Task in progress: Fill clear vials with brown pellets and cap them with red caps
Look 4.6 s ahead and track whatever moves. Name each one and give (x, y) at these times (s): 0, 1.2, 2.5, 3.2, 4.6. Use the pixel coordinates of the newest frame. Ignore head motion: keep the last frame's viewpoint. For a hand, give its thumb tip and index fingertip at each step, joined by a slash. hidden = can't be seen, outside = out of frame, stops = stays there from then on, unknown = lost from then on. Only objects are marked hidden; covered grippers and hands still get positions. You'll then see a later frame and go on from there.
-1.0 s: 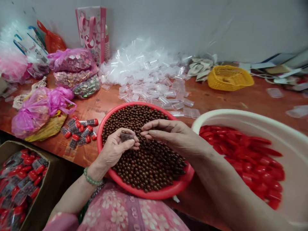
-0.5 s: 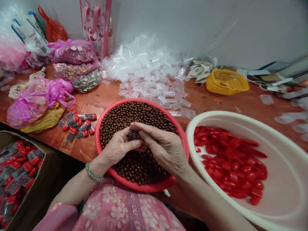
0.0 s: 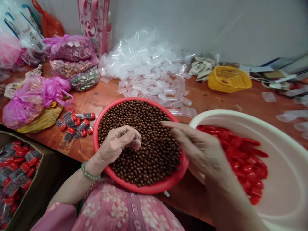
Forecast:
clear plastic vial: (134, 138) (136, 133) (135, 139) (137, 137) (132, 132)
red cap: hidden hidden (149, 141) (145, 137) (141, 125)
left hand: (136, 133)/(139, 139) (137, 130)/(144, 124) (142, 141)/(144, 138) (139, 139)/(142, 135) (141, 138)/(143, 135)
right hand: (172, 131)/(163, 125) (227, 136)/(227, 139) (159, 130)/(155, 127) (143, 139)/(141, 129) (144, 131)/(137, 121)

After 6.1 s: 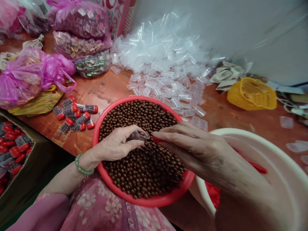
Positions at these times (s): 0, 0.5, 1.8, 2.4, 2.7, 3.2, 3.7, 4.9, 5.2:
clear plastic vial: (139, 135) (139, 136) (131, 126) (139, 130) (137, 131) (134, 132) (134, 132) (144, 127) (106, 119)
red cap: (158, 139) (171, 133) (167, 120) (157, 120) (143, 120) (139, 125) (138, 128) (149, 119) (113, 113)
left hand: (145, 143)/(148, 140) (152, 147)/(154, 139) (141, 135)/(145, 125) (149, 143)/(152, 132) (152, 144)/(149, 137) (147, 141)/(144, 138) (148, 139)/(151, 139) (142, 130)/(148, 123) (112, 116)/(116, 115)
right hand: (164, 143)/(149, 138) (171, 140)/(174, 128) (165, 127)/(168, 113) (156, 126)/(157, 112) (143, 126)/(140, 115) (126, 146)/(132, 118) (129, 140)/(132, 120) unknown

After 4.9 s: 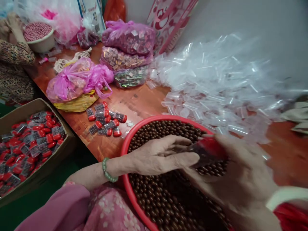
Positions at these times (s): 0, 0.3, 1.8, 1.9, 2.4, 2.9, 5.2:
clear plastic vial: (201, 154) (147, 131) hidden hidden hidden hidden hidden
red cap: (213, 147) (157, 127) hidden hidden hidden hidden hidden
clear plastic vial: hidden hidden (167, 98) (174, 96) (201, 120) hidden (191, 153)
left hand: (209, 158)/(202, 150) (157, 131)/(159, 129) (174, 99)/(170, 92) (178, 99)/(173, 87) (217, 140)/(213, 115) (188, 139)/(187, 134) (202, 164)/(199, 157)

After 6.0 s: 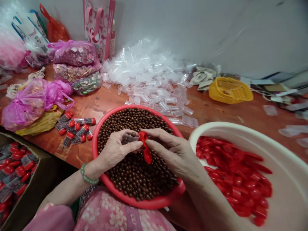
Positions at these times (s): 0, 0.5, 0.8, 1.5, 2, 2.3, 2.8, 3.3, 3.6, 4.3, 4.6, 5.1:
clear plastic vial: (131, 137) (134, 141) (133, 143) (131, 143) (134, 147) (133, 146) (133, 145) (127, 143) (126, 138) stops
red cap: (143, 137) (147, 135) (141, 138) (133, 136) (136, 142) (134, 141) (135, 140) (131, 140) (130, 134) stops
left hand: (148, 144)/(141, 140) (150, 150)/(143, 144) (148, 150)/(143, 146) (146, 153)/(142, 150) (147, 156)/(143, 153) (150, 156)/(140, 154) (152, 158)/(139, 153) (145, 154)/(138, 149) (136, 134)/(137, 141) (140, 147)/(135, 150) (139, 148)/(137, 148) (139, 145)/(139, 150)
right hand: (146, 142)/(140, 135) (150, 141)/(143, 131) (148, 141)/(140, 140) (139, 141)/(135, 141) (142, 146)/(137, 145) (139, 146)/(135, 146) (139, 146)/(135, 143) (136, 148)/(129, 143) (139, 143)/(135, 133) (126, 168)/(126, 130) (122, 151)/(125, 129) (125, 150)/(123, 129)

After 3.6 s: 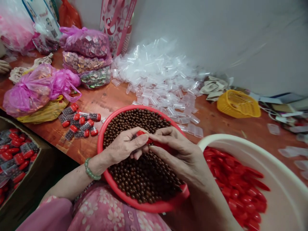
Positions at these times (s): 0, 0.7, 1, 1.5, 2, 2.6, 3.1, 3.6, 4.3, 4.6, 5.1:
clear plastic vial: (138, 139) (139, 143) (137, 141) (139, 141) (146, 143) (144, 148) (144, 147) (143, 146) (142, 141) (147, 145) (150, 157)
red cap: (143, 135) (144, 137) (140, 135) (143, 136) (151, 136) (151, 142) (149, 140) (147, 140) (147, 136) (151, 139) (154, 138)
left hand: (152, 136)/(149, 143) (156, 151)/(146, 152) (157, 151)/(150, 150) (157, 148)/(151, 152) (162, 158)/(156, 157) (161, 155)/(155, 157) (165, 162)/(150, 160) (160, 161)/(144, 158) (166, 156)/(152, 154) (174, 162)/(153, 160) (167, 140)/(165, 158)
right hand: (151, 146)/(150, 134) (136, 170)/(141, 130) (131, 151)/(138, 129) (134, 150)/(137, 129) (140, 151)/(153, 128) (151, 148)/(144, 141) (150, 144)/(147, 133) (148, 147)/(143, 137) (133, 157)/(143, 125) (141, 155)/(145, 129) (143, 158)/(150, 132)

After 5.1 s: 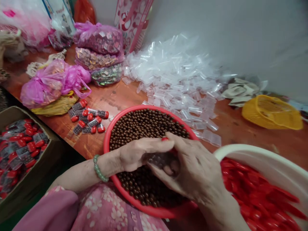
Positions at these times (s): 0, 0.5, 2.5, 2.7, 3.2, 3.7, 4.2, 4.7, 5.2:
red cap: (165, 139) (150, 140) hidden hidden hidden hidden hidden hidden hidden
clear plastic vial: hidden hidden (180, 111) (186, 107) (193, 117) (181, 135) (158, 142) (157, 141) (157, 140)
clear plastic vial: hidden hidden hidden hidden (189, 106) (160, 108) (154, 118) (150, 125) (147, 130)
left hand: (180, 142)/(176, 161) (148, 120)/(148, 143) (154, 102)/(154, 101) (162, 96)/(168, 87) (198, 124)/(201, 108) (163, 117)/(164, 107) (135, 128)/(134, 131) (141, 134)/(141, 138) (149, 140)/(155, 131)
right hand: (151, 158)/(162, 132) (139, 151)/(140, 130) (191, 112)/(183, 110) (203, 110)/(188, 110) (207, 121)/(185, 120) (179, 137)/(171, 129) (162, 145)/(159, 142) (158, 145)/(152, 144) (161, 143)/(156, 132)

